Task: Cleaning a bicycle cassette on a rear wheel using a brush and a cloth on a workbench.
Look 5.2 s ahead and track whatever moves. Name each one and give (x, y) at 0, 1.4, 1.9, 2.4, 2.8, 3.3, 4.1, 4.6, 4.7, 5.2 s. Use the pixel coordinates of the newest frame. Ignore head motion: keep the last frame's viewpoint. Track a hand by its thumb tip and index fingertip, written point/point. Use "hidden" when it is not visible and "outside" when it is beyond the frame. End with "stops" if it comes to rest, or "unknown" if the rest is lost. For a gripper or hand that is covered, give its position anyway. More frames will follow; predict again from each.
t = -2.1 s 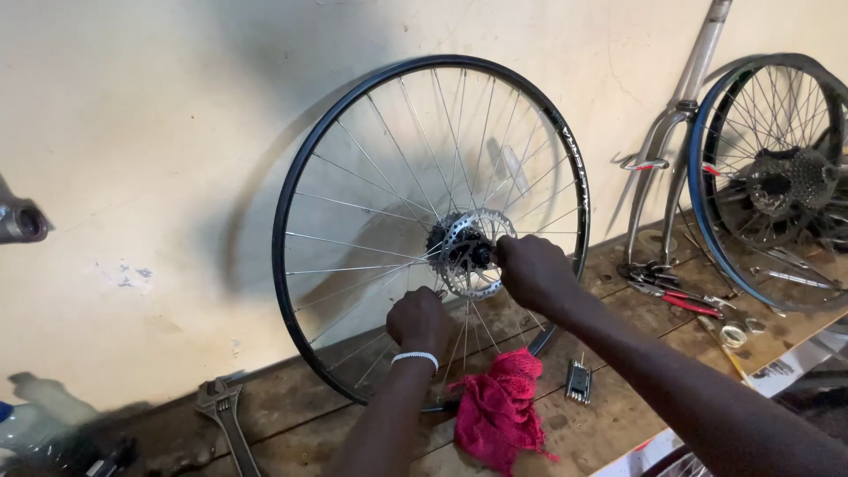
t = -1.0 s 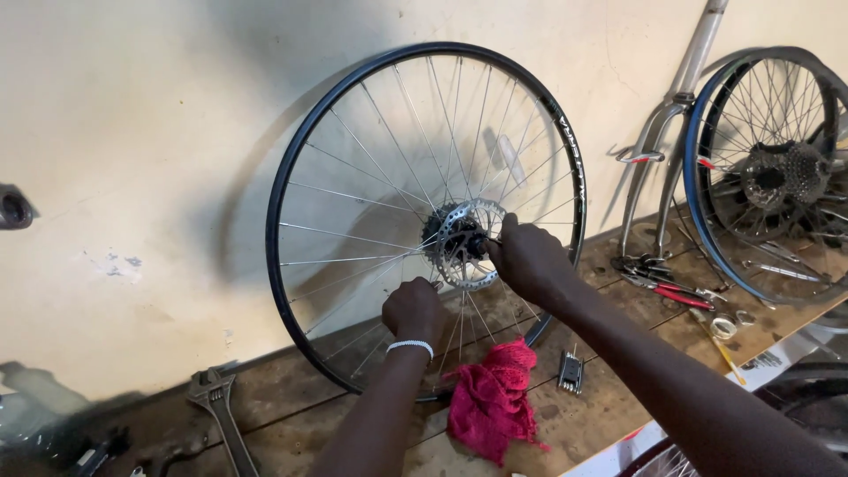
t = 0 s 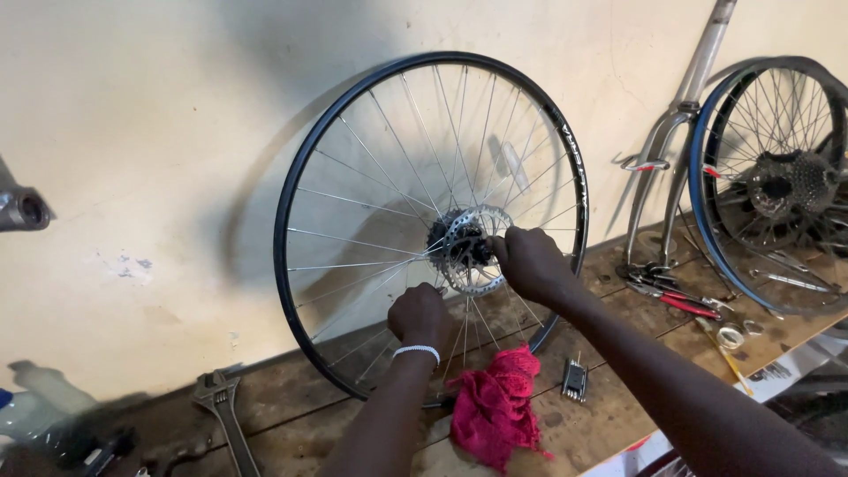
folding multi-tool: (492, 244) (512, 248) (493, 245) (489, 241) (485, 238) (487, 240) (488, 243) (490, 244) (488, 241) (496, 245)
right hand: (487, 240)/(508, 260) (507, 261)/(511, 247) (492, 256)/(488, 244) (496, 256)/(489, 250) (503, 267)/(490, 251) (483, 241)/(493, 259) (487, 255)/(505, 266) (489, 242)/(515, 248) (484, 245)/(506, 232) (491, 239)/(502, 260)

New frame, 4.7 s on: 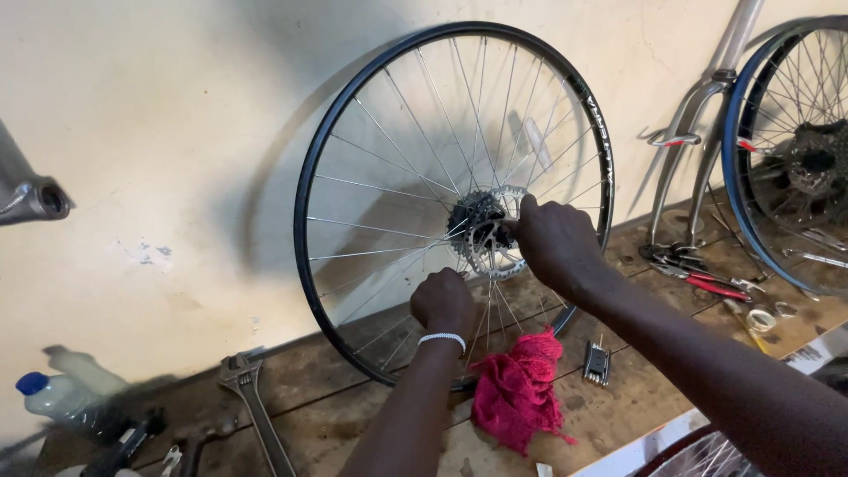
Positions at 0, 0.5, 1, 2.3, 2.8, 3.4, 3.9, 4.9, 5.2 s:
right hand: (505, 229)/(527, 216) (511, 223)/(523, 244) (519, 250)/(518, 240) (510, 217)/(528, 250) (519, 228)/(522, 241) (510, 215)/(512, 244) (508, 237)/(529, 220) (519, 220)/(524, 243) (498, 226)/(526, 246)

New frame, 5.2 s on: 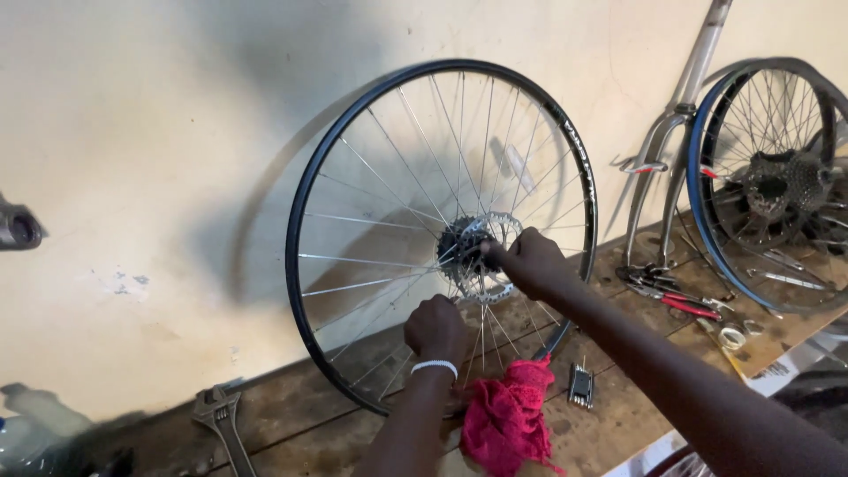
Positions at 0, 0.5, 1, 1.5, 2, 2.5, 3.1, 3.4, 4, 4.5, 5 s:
black bicycle wheel with disc rotor and cassette: (457, 245) (458, 244) (458, 246) (458, 243) (457, 244) (459, 245) (454, 247) (461, 248) (490, 245) (473, 242) (472, 242)
folding multi-tool: (500, 253) (498, 250) (498, 249) (501, 256) (487, 254) (525, 255) (519, 346) (512, 331) (486, 339) (494, 261) (491, 261)
left hand: (447, 313)/(446, 319) (448, 311)/(446, 320) (447, 313)/(444, 320) (447, 311)/(446, 319) (445, 310)/(445, 318) (445, 309)/(446, 320) (442, 316)/(441, 318) (454, 312)/(440, 313) (473, 329)/(479, 317) (510, 254)/(504, 261) (502, 253)/(501, 260)
right hand: (482, 252)/(510, 271) (497, 235)/(489, 260) (510, 276)/(513, 263) (496, 239)/(496, 273) (486, 259)/(501, 276) (525, 225)/(509, 257) (508, 339)/(505, 343) (498, 329)/(500, 332) (532, 331)/(516, 327) (488, 354)/(490, 343) (486, 353)/(493, 346)

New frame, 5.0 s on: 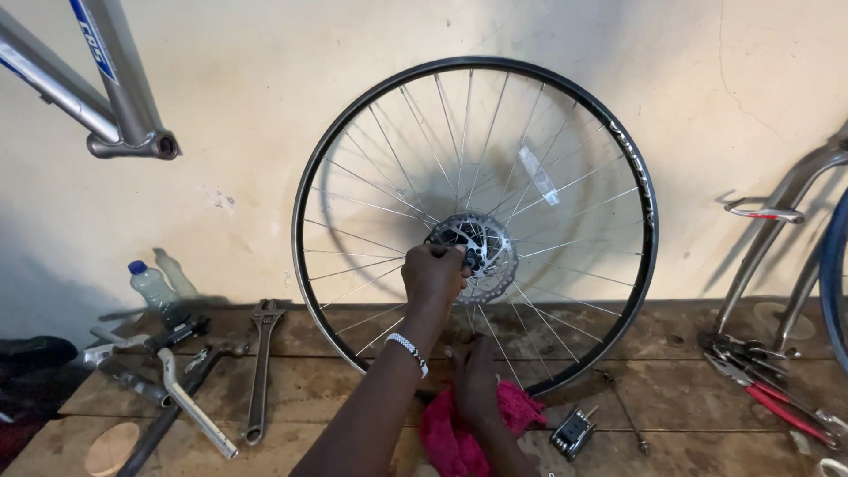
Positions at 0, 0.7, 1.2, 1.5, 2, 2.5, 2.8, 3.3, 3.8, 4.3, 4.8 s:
folding multi-tool: (448, 252) (456, 234) (461, 235) (464, 236) hidden hidden hidden (481, 317) (480, 307) (470, 296) (466, 293)
left hand: (460, 248)/(462, 255) (458, 248)/(455, 251) (471, 258)/(472, 240) (467, 249)/(453, 237) (458, 268)/(467, 278) (476, 259)/(477, 261) (481, 263)/(475, 259) (492, 287)/(501, 291) (486, 279)/(501, 275) (483, 272)/(500, 267) (477, 276)/(490, 267)
right hand: (451, 348)/(465, 346) (453, 347)/(463, 345) (448, 350)/(463, 358) (445, 359)/(461, 354) (443, 355)/(465, 356) (444, 354)/(461, 361) (444, 350)/(459, 355) (446, 358)/(463, 358) (451, 360)/(461, 367) (455, 361)/(465, 363) (452, 355)/(466, 349)

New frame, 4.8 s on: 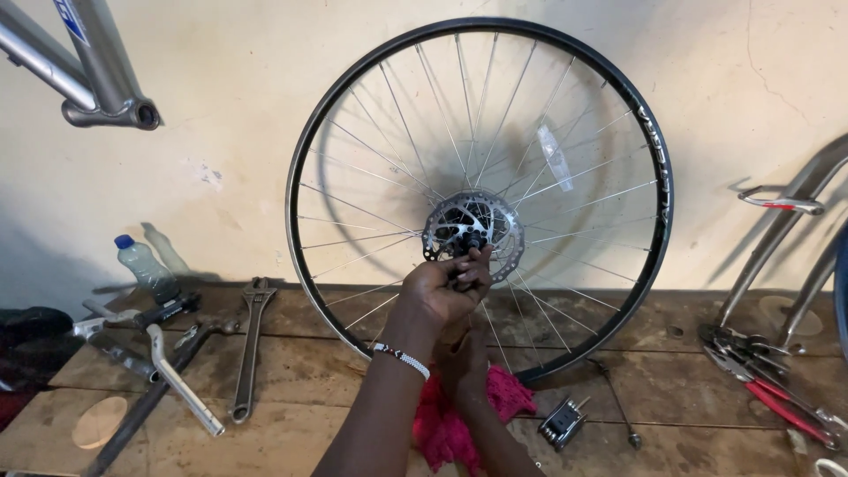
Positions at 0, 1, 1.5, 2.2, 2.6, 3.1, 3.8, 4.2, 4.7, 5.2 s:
left hand: (471, 260)/(485, 251) (478, 255)/(484, 245) (482, 251)/(493, 247) (455, 260)/(476, 252) (471, 267)/(485, 259) (462, 262)/(474, 266) (457, 262)/(470, 257) (464, 264)/(478, 257) (457, 263)/(467, 279) (457, 250)/(461, 274)
right hand: (444, 339)/(458, 334) (458, 359)/(471, 345) (471, 263)/(458, 293) (456, 269)/(456, 295) (434, 267)/(454, 285) (449, 281)/(468, 282) (439, 284)/(456, 284) (433, 276)/(453, 295) (457, 257)/(455, 269) (470, 258)/(453, 283)

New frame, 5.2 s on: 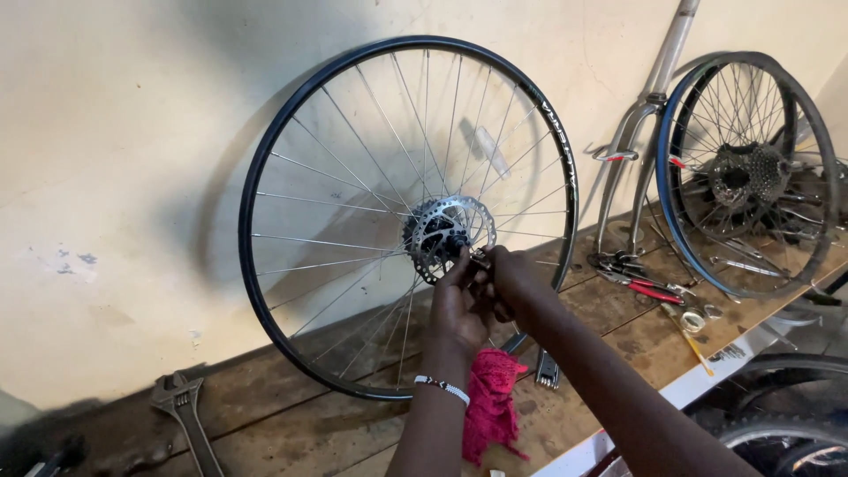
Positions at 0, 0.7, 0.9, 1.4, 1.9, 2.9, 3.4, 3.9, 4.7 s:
folding multi-tool: (481, 262) (475, 257) (476, 261) (468, 256) (473, 254) stops
left hand: (463, 250)/(474, 270) (456, 296)/(457, 291) (431, 302)/(410, 281) (420, 287)/(424, 288) stops
right hand: (489, 251)/(481, 279) (473, 267)/(500, 273) (477, 242)/(485, 284) (477, 278)/(481, 263) (474, 254)/(476, 275) (486, 273)/(476, 255) (475, 248)/(480, 265) (474, 243)/(477, 262) (472, 239)/(480, 264)

